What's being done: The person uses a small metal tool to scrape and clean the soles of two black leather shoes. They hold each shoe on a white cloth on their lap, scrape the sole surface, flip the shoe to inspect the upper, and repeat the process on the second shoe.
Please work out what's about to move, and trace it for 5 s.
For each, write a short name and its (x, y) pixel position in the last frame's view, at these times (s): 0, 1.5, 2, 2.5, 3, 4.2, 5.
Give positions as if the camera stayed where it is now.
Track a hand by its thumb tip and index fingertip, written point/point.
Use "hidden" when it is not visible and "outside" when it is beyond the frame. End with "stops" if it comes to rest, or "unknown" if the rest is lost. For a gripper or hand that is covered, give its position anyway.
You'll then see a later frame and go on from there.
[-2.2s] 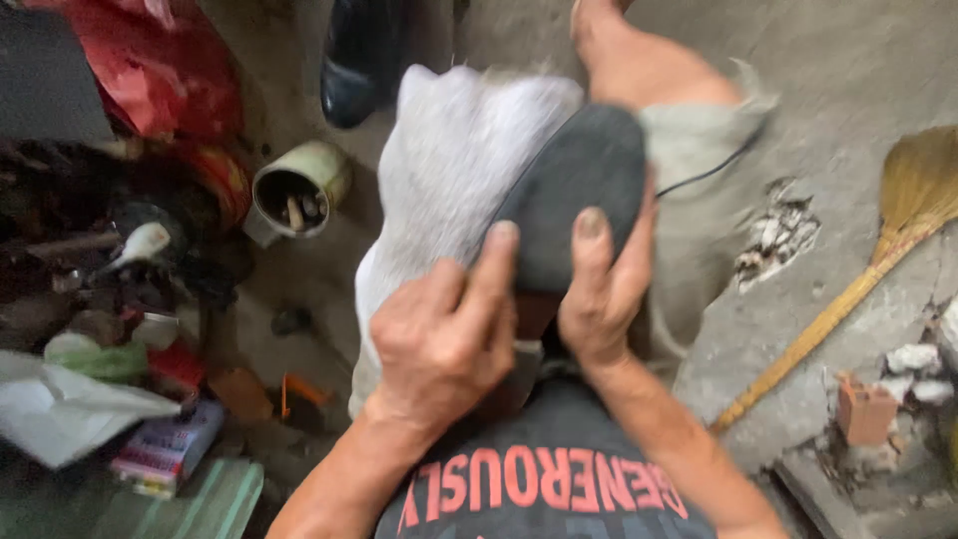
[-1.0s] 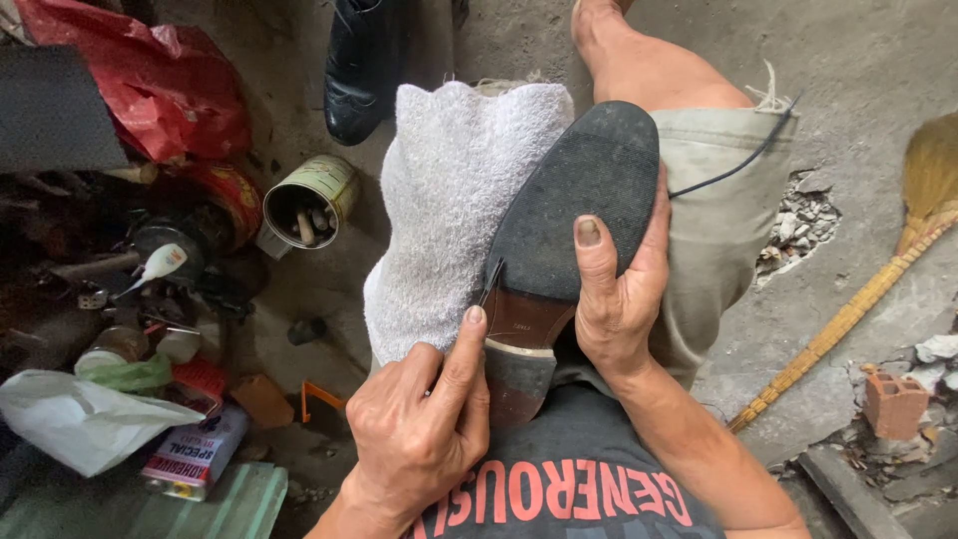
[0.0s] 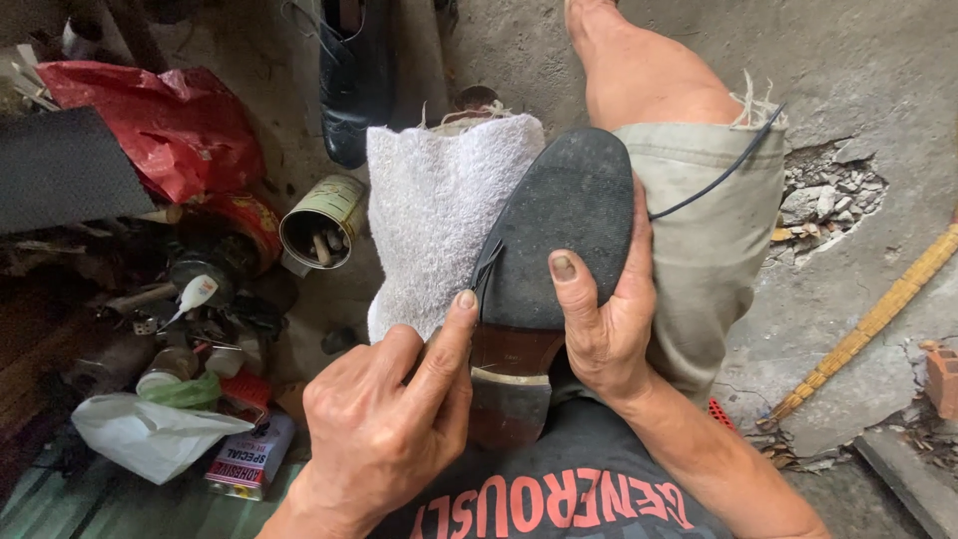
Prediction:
black leather shoe with brown heel: (542, 277) (548, 281) (528, 362) (545, 350) (530, 323) (490, 332) (519, 325)
small metal tool with wooden handle: (473, 284) (513, 204) (433, 346) (461, 353) (450, 328) (404, 354) (367, 372)
left hand: (454, 345)/(470, 299) (478, 260)/(511, 212) (442, 390)/(444, 351) (471, 393)/(463, 362) (461, 370)/(443, 347) (425, 404)/(395, 373) (390, 418)/(350, 395)
right hand: (566, 257)/(629, 180) (560, 253)/(619, 168) (509, 322)/(512, 225) (497, 340)/(533, 282) (501, 327)/(527, 269) (472, 335)/(483, 284) (505, 335)/(530, 294)

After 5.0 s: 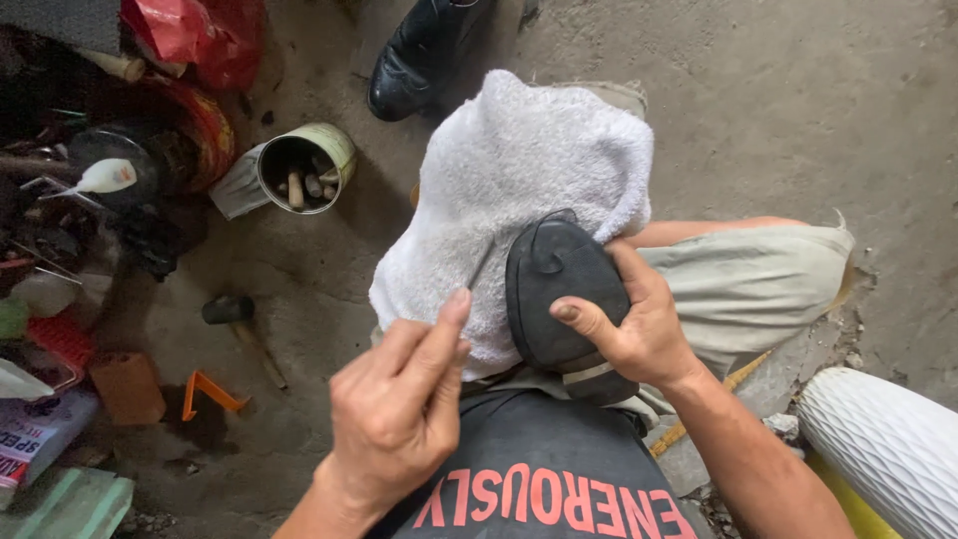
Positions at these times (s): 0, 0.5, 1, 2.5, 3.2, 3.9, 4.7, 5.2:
black leather shoe with brown heel: (569, 299) (564, 306) (562, 294) (577, 289) (585, 313) (546, 323) (627, 312) (604, 303)
small metal tool with wooden handle: (469, 286) (492, 305) (496, 288) (510, 254) (515, 293) (503, 311) (564, 158) (526, 285)
white towel: (501, 202) (501, 202) (501, 202) (501, 202) (501, 202) (501, 202) (545, 236) (533, 209)
left hand: (462, 345)/(458, 300) (483, 363)/(485, 317) (482, 342)/(492, 299) (482, 301)/(507, 264) (480, 339)/(511, 305) (479, 344)/(495, 306) (564, 200)/(585, 126) (495, 326)/(520, 292)
right hand: (559, 304)/(581, 276) (552, 303)/(585, 285) (546, 300)/(574, 273) (559, 305)/(570, 253) (566, 330)/(571, 295) (542, 351)/(560, 301) (611, 286)/(615, 277) (594, 289)/(609, 282)

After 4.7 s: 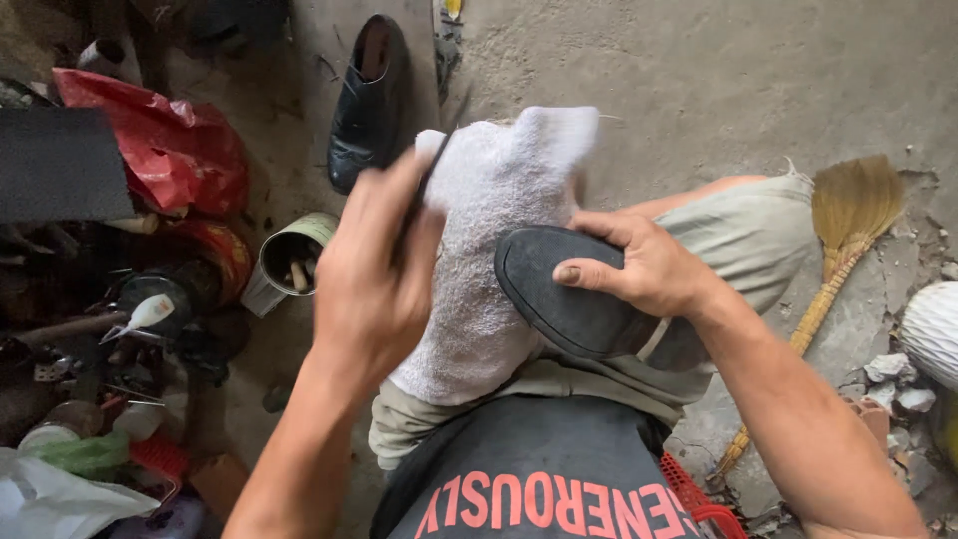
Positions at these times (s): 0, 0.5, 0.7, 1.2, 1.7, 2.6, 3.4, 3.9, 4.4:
black leather shoe with brown heel: (584, 295) (555, 293) (554, 294) (551, 295) (547, 285) (571, 302) (584, 274) (578, 260) (583, 269)
small metal tool with wooden handle: (424, 180) (457, 297) (462, 299) (460, 306) (459, 285) (451, 261) (436, 276) (421, 318) (446, 321)
white towel: (479, 247) (460, 227) stops
left hand: (439, 215)/(431, 148) (445, 342)/(446, 305) (447, 343)/(450, 306) (447, 355)/(450, 316) (442, 332)/(449, 293) (476, 294)/(458, 275) (472, 301)/(452, 281) (420, 372)/(409, 327) (440, 376)/(436, 331)
right hand: (557, 275)/(564, 264) (539, 282)/(557, 271) (538, 290)/(561, 277) (532, 301)/(571, 277) (533, 299)/(576, 264) (607, 330)/(570, 375) (515, 295)/(474, 308) (521, 291)/(474, 293) (530, 298)/(486, 299)

